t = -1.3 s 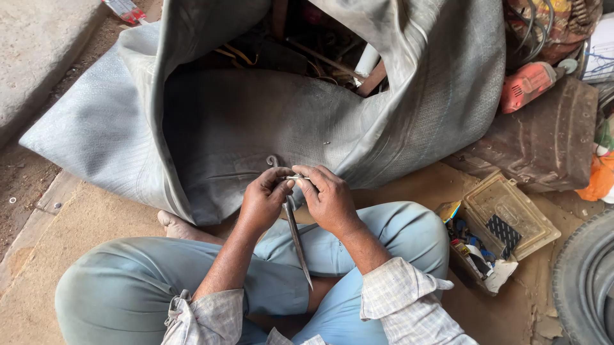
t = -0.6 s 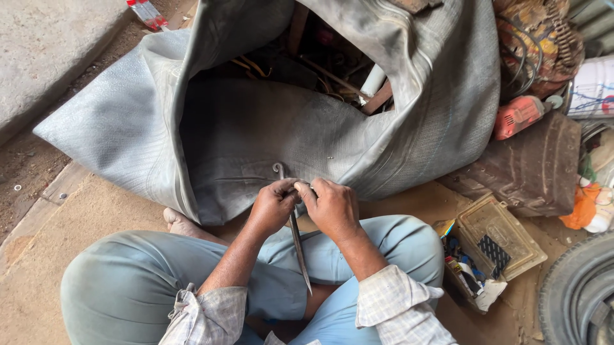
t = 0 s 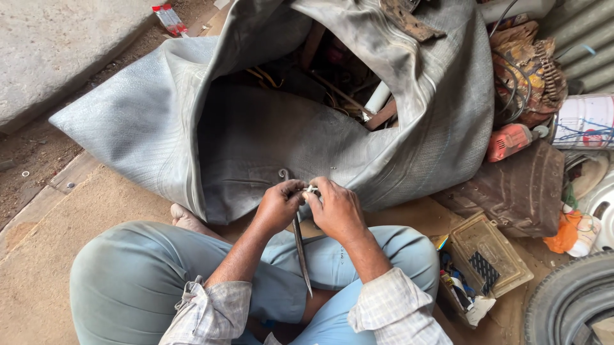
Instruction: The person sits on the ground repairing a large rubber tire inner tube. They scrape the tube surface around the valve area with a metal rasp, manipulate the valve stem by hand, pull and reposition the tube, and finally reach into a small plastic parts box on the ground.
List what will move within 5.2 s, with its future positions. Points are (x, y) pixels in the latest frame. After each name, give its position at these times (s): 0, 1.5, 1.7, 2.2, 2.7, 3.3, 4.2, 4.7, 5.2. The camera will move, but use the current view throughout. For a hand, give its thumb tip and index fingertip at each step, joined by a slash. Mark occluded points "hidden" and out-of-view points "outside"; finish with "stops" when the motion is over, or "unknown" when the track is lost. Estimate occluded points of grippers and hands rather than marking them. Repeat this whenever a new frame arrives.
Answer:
small cross-shaped valve key: (311, 190) (308, 192) (311, 193) (313, 193) (315, 192) (314, 190) (314, 190) (316, 189) (292, 185)
left hand: (303, 195)/(302, 185) (303, 197)/(301, 188) (303, 195)/(300, 187) (304, 196)/(298, 188) (299, 195)/(298, 186) (304, 195)/(296, 188) (305, 193)/(298, 187) (303, 196)/(297, 188) (296, 191)/(288, 187)
right hand: (306, 195)/(315, 185) (303, 194)/(320, 198) (305, 196)/(312, 185) (306, 200)/(316, 178) (304, 198)/(317, 180) (304, 193)/(315, 189) (310, 200)/(311, 180) stops

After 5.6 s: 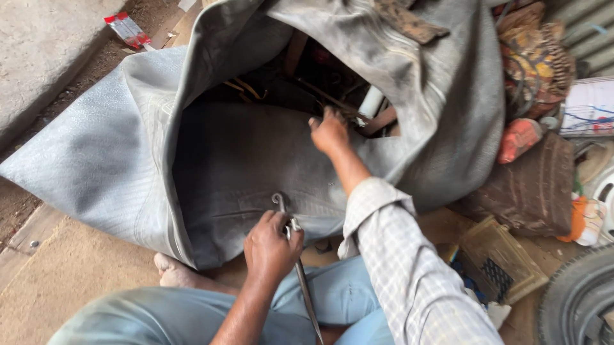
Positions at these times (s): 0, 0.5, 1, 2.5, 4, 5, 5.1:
large gray rubber inner tube: (278, 156) (280, 159) (286, 165) (274, 156) (262, 183) (252, 184) (251, 185)
long metal rod with hooked end: (299, 268) (298, 268) (306, 268) (297, 258) (292, 293) stops
small cross-shaped valve key: (294, 225) (294, 227) (297, 229) (303, 219) (310, 245) stops
metal pliers: hidden hidden hidden (340, 123) (381, 263) (347, 231) (337, 235)
left hand: (297, 229)/(290, 218) (295, 230)/(288, 223) (300, 230)/(293, 232) (306, 224)/(297, 214) (310, 246)/(307, 235) stops
right hand: (311, 119)/(328, 106) (303, 139)/(318, 143) (312, 142)/(319, 148) (362, 123)/(349, 116) (382, 287)/(360, 279) (378, 233)/(374, 219) (363, 237)/(359, 221)

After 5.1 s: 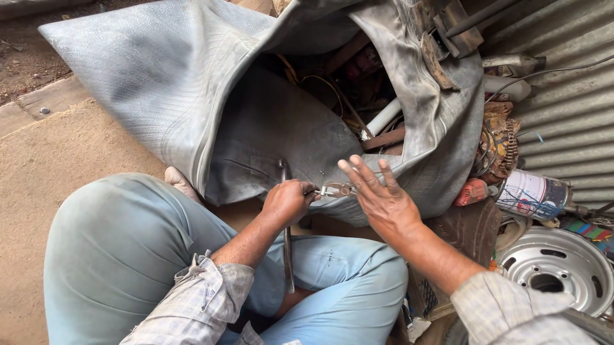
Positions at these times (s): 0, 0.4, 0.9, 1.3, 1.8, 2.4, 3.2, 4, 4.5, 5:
large gray rubber inner tube: (288, 132) (289, 132) (293, 126) (294, 125) (294, 122) (309, 126) (331, 141) (312, 129) (306, 127) (299, 129)
long metal rod with hooked end: (287, 231) (288, 231) (290, 229) (292, 227) (291, 220) (298, 231) (339, 102) hidden hidden hidden
small cross-shaped valve key: (323, 192) (323, 193) (321, 198) (321, 206) (319, 217) (307, 231) (309, 244) (338, 197) (331, 188) (330, 189)
metal pliers: (349, 191) (344, 192) (341, 200) (341, 219) (331, 238) (393, 225) (392, 222) (376, 219) (356, 194) (349, 194)
left hand: (321, 196)/(316, 189) (321, 197)/(315, 192) (311, 199)/(306, 198) (301, 205)/(302, 204) (300, 209)/(301, 206) (304, 225)/(292, 227) (344, 106)/(328, 116) (315, 176)/(313, 194) stops
right hand: (371, 196)/(371, 185) (365, 198)/(353, 174) (363, 205)/(361, 188) (358, 237)/(357, 231) (338, 256)/(326, 258) (390, 250)/(379, 240) (383, 243)/(377, 235) (386, 242)/(385, 228) (374, 206)/(374, 186) (364, 206)/(364, 186)

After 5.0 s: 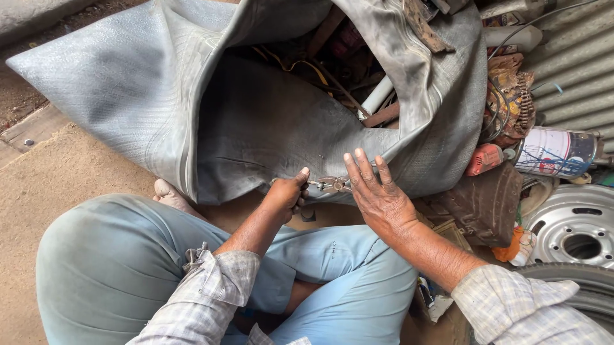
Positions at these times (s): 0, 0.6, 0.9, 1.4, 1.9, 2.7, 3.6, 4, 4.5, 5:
small cross-shaped valve key: (320, 185) (321, 196) (320, 195) (320, 192) (321, 201) (314, 205) (318, 184) (320, 191) (320, 191) (314, 200)
metal pliers: (345, 186) (343, 202) (340, 201) (341, 200) (338, 217) (341, 223) (339, 190) (340, 197) (340, 203) (332, 213)
left hand: (307, 169)/(307, 188) (292, 175)/(284, 191) (291, 178)/(287, 180) (284, 176)/(281, 178) (286, 175)/(280, 173) (284, 172)/(281, 172) (282, 171)/(278, 173) (284, 171)/(279, 169) stops
right hand: (363, 197)/(360, 176) (363, 209)/(365, 196) (357, 207)/(363, 203) (361, 212)/(367, 208) (345, 237)/(343, 243) (355, 252)/(339, 252) (356, 205)/(360, 191) (355, 211)/(361, 202) (356, 225)/(356, 216) (338, 232)/(340, 242)

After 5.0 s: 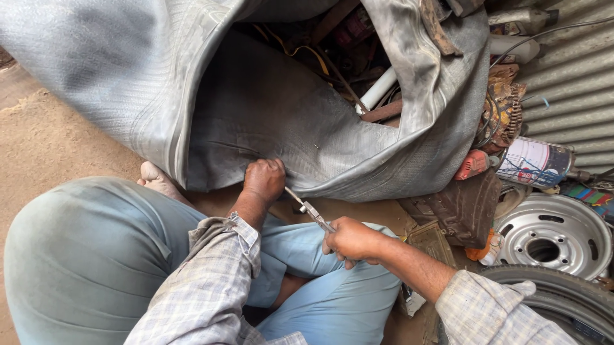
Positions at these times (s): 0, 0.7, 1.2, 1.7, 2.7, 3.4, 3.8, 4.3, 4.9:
large gray rubber inner tube: (281, 115) (280, 116) (281, 115) (297, 117) (293, 118) (295, 117) (293, 116) (288, 115) (286, 118)
small cross-shaped valve key: (305, 207) (300, 213) (304, 201) (295, 175) (292, 168) (348, 163) (324, 177) (310, 181) (299, 184)
metal pliers: (322, 221) (314, 230) (331, 223) (281, 221) (276, 197) (272, 182) (274, 197) (282, 208) (276, 143)
right hand: (328, 241)/(328, 251) (324, 248)/(317, 256) (346, 249)/(331, 245) (312, 260)/(297, 252) (328, 231)/(303, 216) (309, 209)/(298, 202) (314, 224)/(314, 230) (327, 208)/(331, 195) (325, 177)/(333, 181)

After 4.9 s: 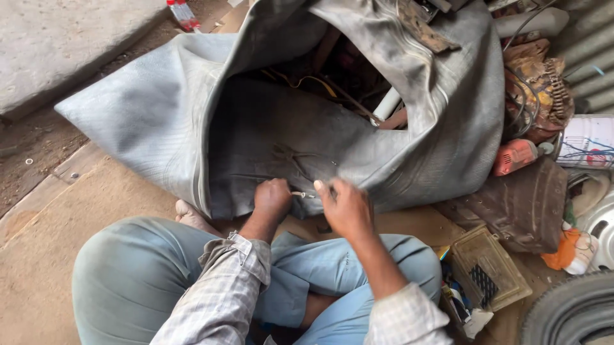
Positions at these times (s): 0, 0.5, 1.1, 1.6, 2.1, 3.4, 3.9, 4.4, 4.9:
small cross-shaped valve key: (305, 195) (316, 190) (308, 188) (306, 183) (308, 183) (311, 183) (308, 184) (319, 185) (317, 185)
right hand: (313, 183)/(327, 186) (309, 197)/(313, 186) (317, 192)/(323, 193) (315, 187)/(326, 195) (317, 190)/(320, 186) (316, 189)/(320, 185) (316, 187)/(323, 191) (310, 187)/(325, 198) (311, 191)/(320, 187)

